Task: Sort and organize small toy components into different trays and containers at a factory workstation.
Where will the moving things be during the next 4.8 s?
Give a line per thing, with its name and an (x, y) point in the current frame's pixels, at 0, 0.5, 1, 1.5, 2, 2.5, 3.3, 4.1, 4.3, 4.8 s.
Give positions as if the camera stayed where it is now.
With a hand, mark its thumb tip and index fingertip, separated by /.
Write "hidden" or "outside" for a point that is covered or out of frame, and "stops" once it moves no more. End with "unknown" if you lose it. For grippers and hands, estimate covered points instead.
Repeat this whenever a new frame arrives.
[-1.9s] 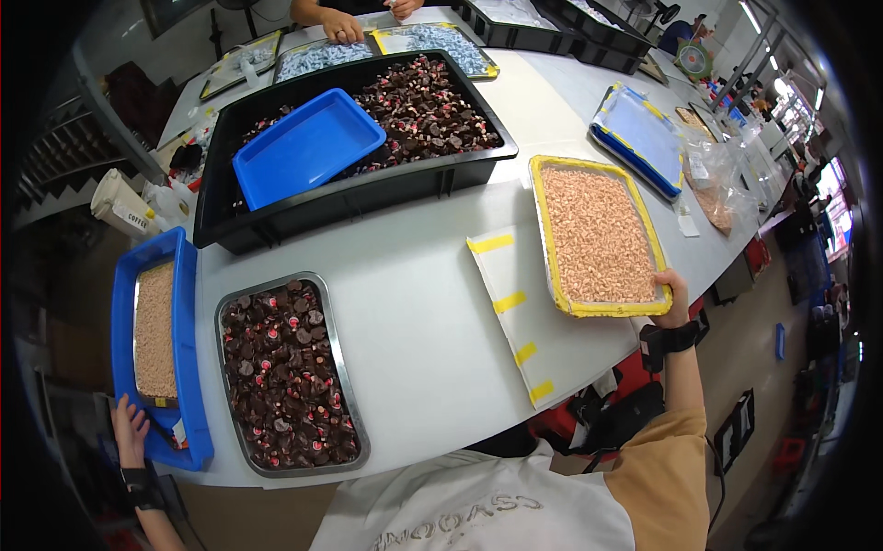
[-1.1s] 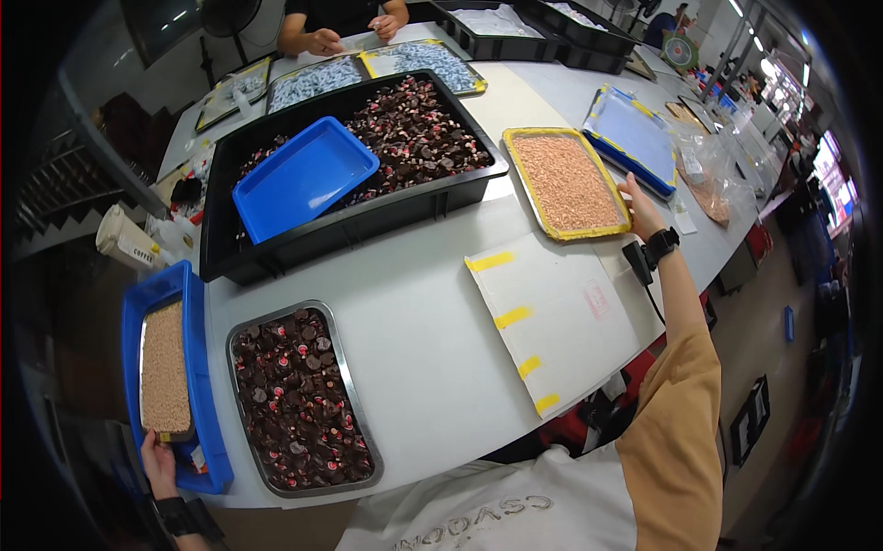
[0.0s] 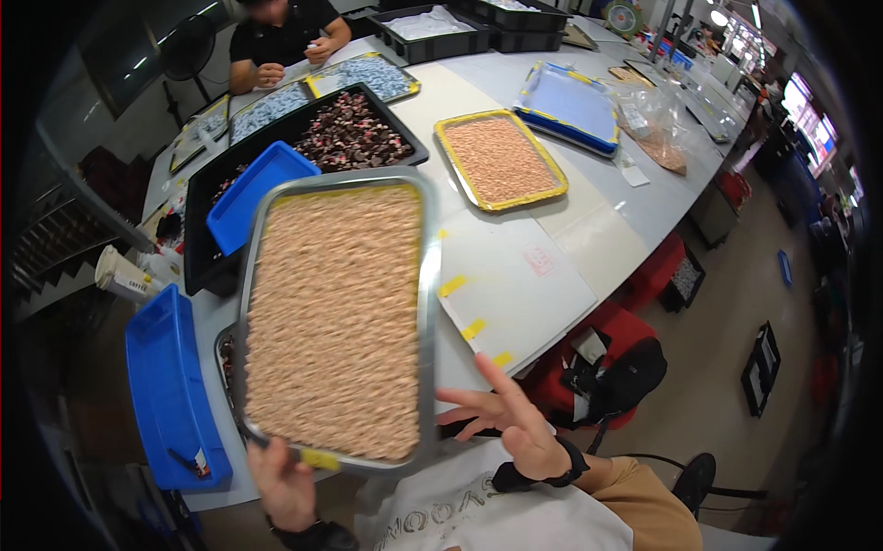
steel tray of peach pieces: (337, 320) (574, 288) (613, 259) (615, 253) (631, 227) (617, 216) stops
left hand: (270, 438)/(260, 417) (556, 380)/(538, 348) (435, 436)/(448, 416) (406, 452)/(417, 423) (349, 467)/(348, 435) (372, 460)/(370, 427) (428, 441)/(429, 428) (443, 386)/(443, 351) (469, 370)/(463, 343) (407, 409)/(396, 374)
right hand: (500, 429)/(480, 355) (636, 333)/(634, 313) (673, 271)/(664, 264) (672, 264)/(663, 263) (677, 239)/(670, 239) (615, 159)/(618, 131) (476, 157)/(497, 131) (295, 291)/(281, 268) (337, 281)/(315, 266) (483, 139)/(506, 127)

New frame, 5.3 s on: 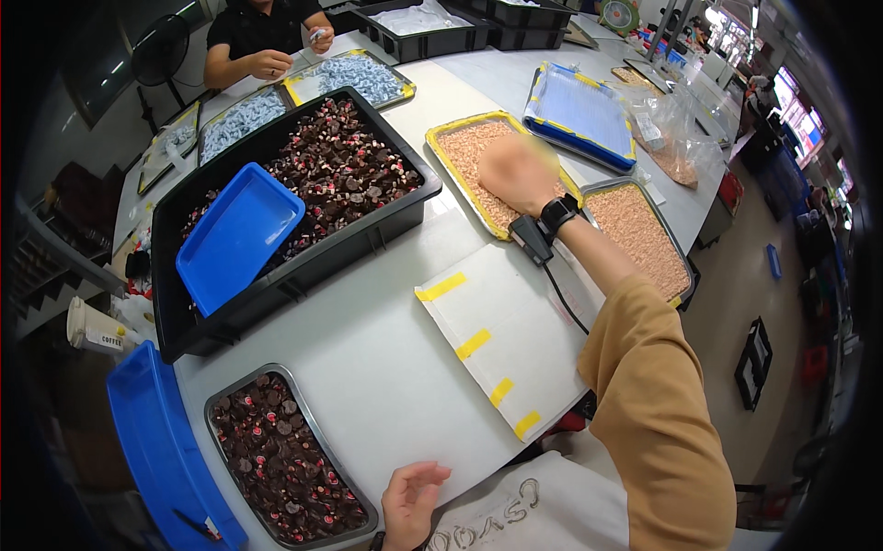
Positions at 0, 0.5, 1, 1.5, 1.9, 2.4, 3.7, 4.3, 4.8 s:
handful of small peach pieces: hidden (519, 181) (518, 162) (482, 224) (435, 351) (440, 359) (466, 358) (466, 358) (466, 369)
left hand: (437, 482)/(434, 461) (426, 482)/(422, 462) (423, 483)/(422, 465) (431, 485)/(431, 467) (444, 486)/(440, 464) (542, 439)/(521, 401) (544, 452)/(534, 415) (543, 452)/(531, 415) (555, 448)/(544, 419)
right hand: (484, 182)/(496, 156) (501, 170)/(509, 168) (506, 142)/(506, 158) (462, 190)/(463, 212) (401, 320)/(413, 344) (408, 333)/(420, 358) (436, 331)/(446, 351) (447, 324)/(445, 336) (459, 331)/(469, 345)

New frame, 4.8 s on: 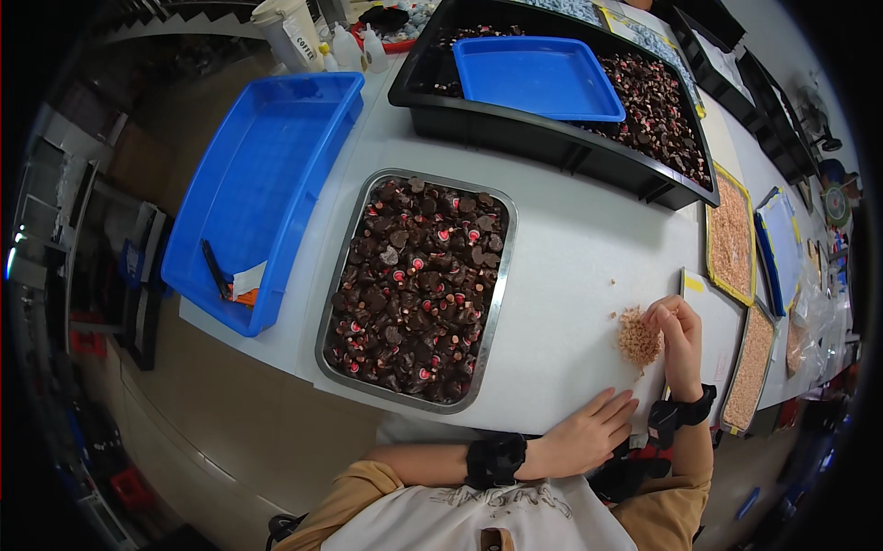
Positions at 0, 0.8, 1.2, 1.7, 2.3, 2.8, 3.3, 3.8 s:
right hand: (663, 307)/(655, 322) (646, 330)/(647, 344) (696, 320)/(706, 279) (722, 266)/(748, 246) (711, 235)/(720, 213) (714, 235)/(716, 239) (729, 231)/(726, 240) (684, 271)/(677, 299)

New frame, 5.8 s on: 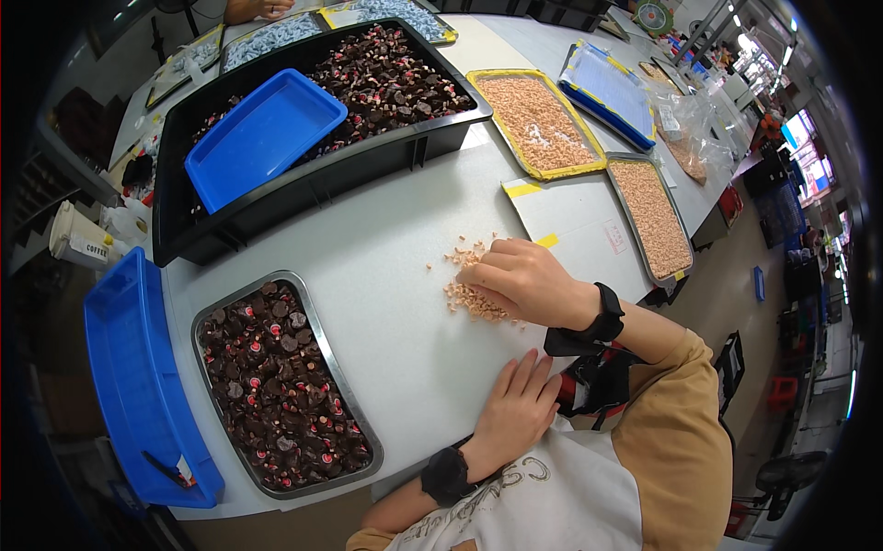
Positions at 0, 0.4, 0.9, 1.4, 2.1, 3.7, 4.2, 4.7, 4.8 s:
right hand: (477, 289)/(475, 281) (489, 289)/(473, 281) (492, 293)/(478, 280) (484, 287)/(482, 278) (500, 276)/(477, 264) (517, 304)/(489, 267) (500, 307)/(481, 269) (488, 314)/(482, 257) (483, 315)/(479, 256)

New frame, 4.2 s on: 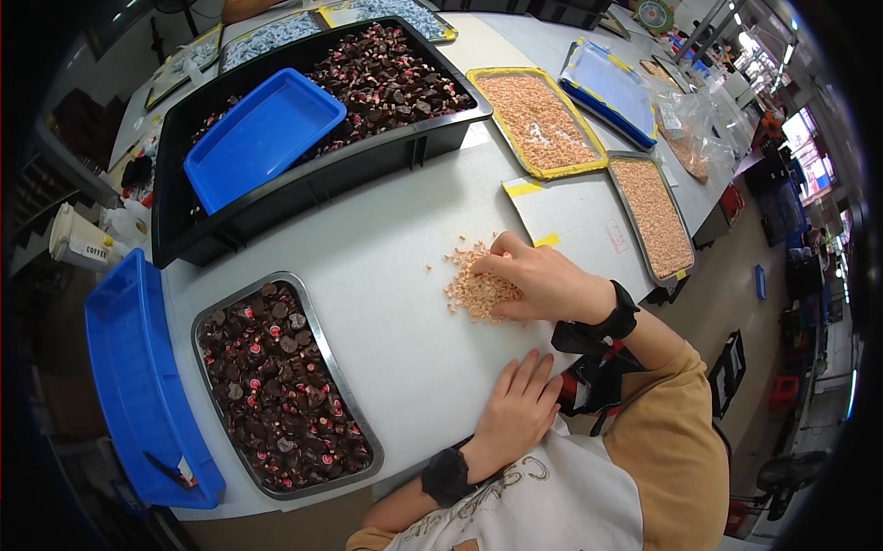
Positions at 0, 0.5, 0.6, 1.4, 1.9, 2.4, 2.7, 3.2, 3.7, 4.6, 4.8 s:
right hand: (501, 308)/(482, 269) (489, 315)/(483, 257) (484, 315)/(480, 256) (461, 290)/(472, 272) (464, 292)/(479, 279) (466, 288)/(483, 285) (485, 221)/(503, 232) (543, 93)/(552, 103) (540, 97)/(546, 88) (511, 329)/(512, 266) (513, 323)/(522, 269)

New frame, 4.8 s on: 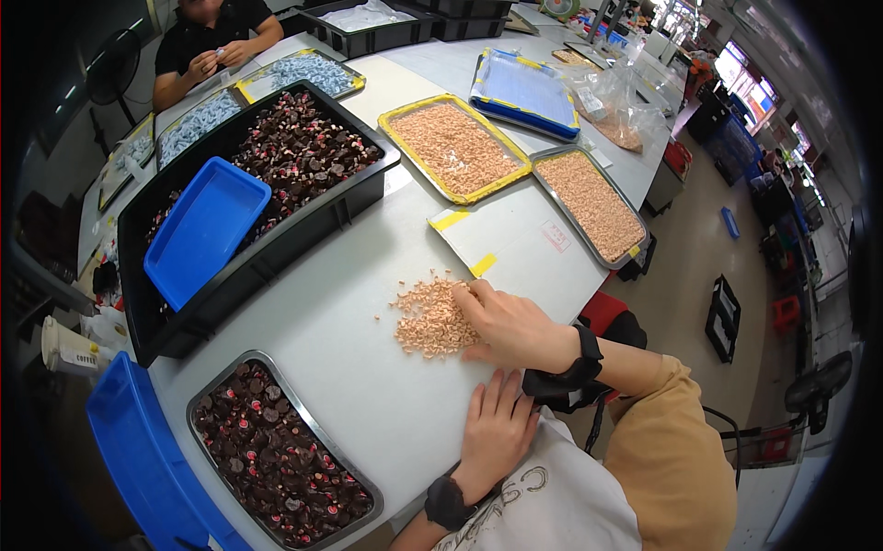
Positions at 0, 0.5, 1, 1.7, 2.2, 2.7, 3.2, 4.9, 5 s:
left hand: (536, 416)/(526, 397) (536, 416)/(529, 391) (535, 416)/(531, 391) (536, 415)/(530, 391) (538, 416)/(532, 392) (537, 415)/(532, 388) (537, 418)/(532, 392) (539, 414)/(497, 369) (538, 414)/(496, 369)
right hand: (473, 348)/(466, 295) (460, 339)/(444, 305) (457, 323)/(441, 314) (452, 338)/(445, 331) (460, 172)/(462, 172) (453, 183)/(445, 159) (478, 384)/(471, 316) (437, 335)/(423, 332) (438, 334)/(424, 333)

